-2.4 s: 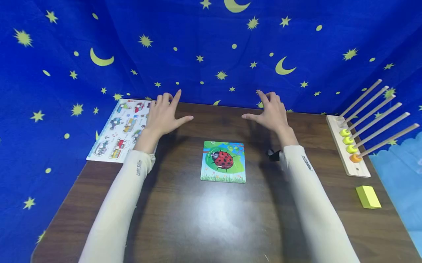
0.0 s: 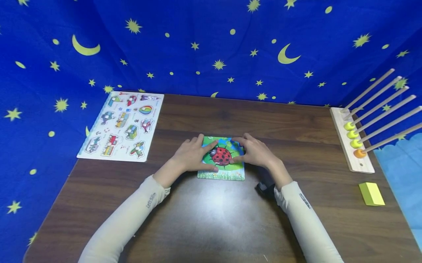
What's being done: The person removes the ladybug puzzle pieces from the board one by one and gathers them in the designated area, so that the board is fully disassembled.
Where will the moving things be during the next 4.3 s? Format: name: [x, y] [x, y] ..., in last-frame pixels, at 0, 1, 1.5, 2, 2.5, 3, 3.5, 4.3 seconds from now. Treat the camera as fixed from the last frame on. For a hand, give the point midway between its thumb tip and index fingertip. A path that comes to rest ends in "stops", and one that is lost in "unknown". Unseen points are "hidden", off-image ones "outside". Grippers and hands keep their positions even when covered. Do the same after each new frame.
left hand: [217, 155] [219, 159] [218, 158] [219, 158] [219, 159] [226, 155] stops

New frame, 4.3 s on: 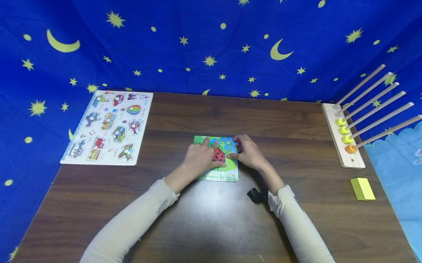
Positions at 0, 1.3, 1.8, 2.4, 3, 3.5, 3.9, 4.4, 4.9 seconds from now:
blue corner jigsaw piece: [230, 144] [228, 144] [230, 145] [231, 146] [237, 146] [274, 138] [291, 137] [296, 139] [296, 139]
right hand: [229, 149] [227, 147] [225, 147] [227, 150] [236, 149] [272, 140] [290, 139] [294, 140] [295, 140]

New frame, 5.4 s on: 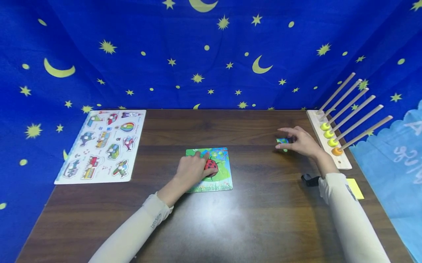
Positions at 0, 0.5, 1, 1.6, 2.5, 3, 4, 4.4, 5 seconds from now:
left hand: [211, 161] [200, 161] stops
right hand: [276, 139] [223, 155] [208, 159] [208, 160] [209, 160] [210, 161] [211, 162] [211, 162] [209, 158]

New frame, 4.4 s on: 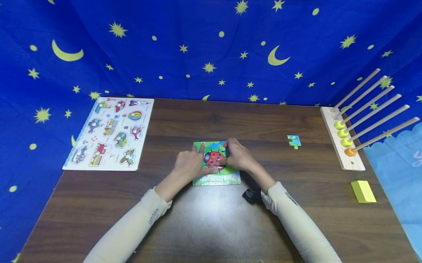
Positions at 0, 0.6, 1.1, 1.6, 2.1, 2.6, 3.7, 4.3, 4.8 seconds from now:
blue, green and red edge jigsaw piece: [215, 147] [215, 147] [215, 146] [215, 147] [215, 147] [214, 147] [215, 147] [216, 148] [229, 146]
right hand: [219, 156] [217, 152] [216, 148] [215, 149] [216, 150] [216, 150] [219, 155] [216, 152] [231, 148]

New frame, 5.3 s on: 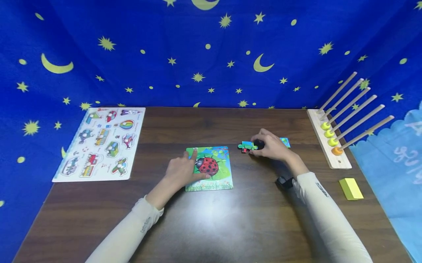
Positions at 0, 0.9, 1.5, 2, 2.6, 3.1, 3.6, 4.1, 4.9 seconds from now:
blue, green and red edge jigsaw piece: [247, 147] [258, 141] stops
left hand: [202, 163] [201, 163] [201, 163] [201, 162] [193, 165] stops
right hand: [249, 148] [260, 142] [260, 141] [227, 149] [197, 156] stops

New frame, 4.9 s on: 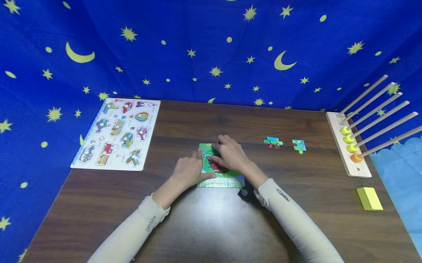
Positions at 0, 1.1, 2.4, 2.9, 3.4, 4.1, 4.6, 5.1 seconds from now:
green corner jigsaw piece: [206, 150] [207, 150] [248, 140] stops
left hand: [206, 162] [206, 162] [206, 163] [206, 163] [207, 161] [220, 171] stops
right hand: [208, 154] [208, 155] [247, 142] [234, 148] [233, 165] stops

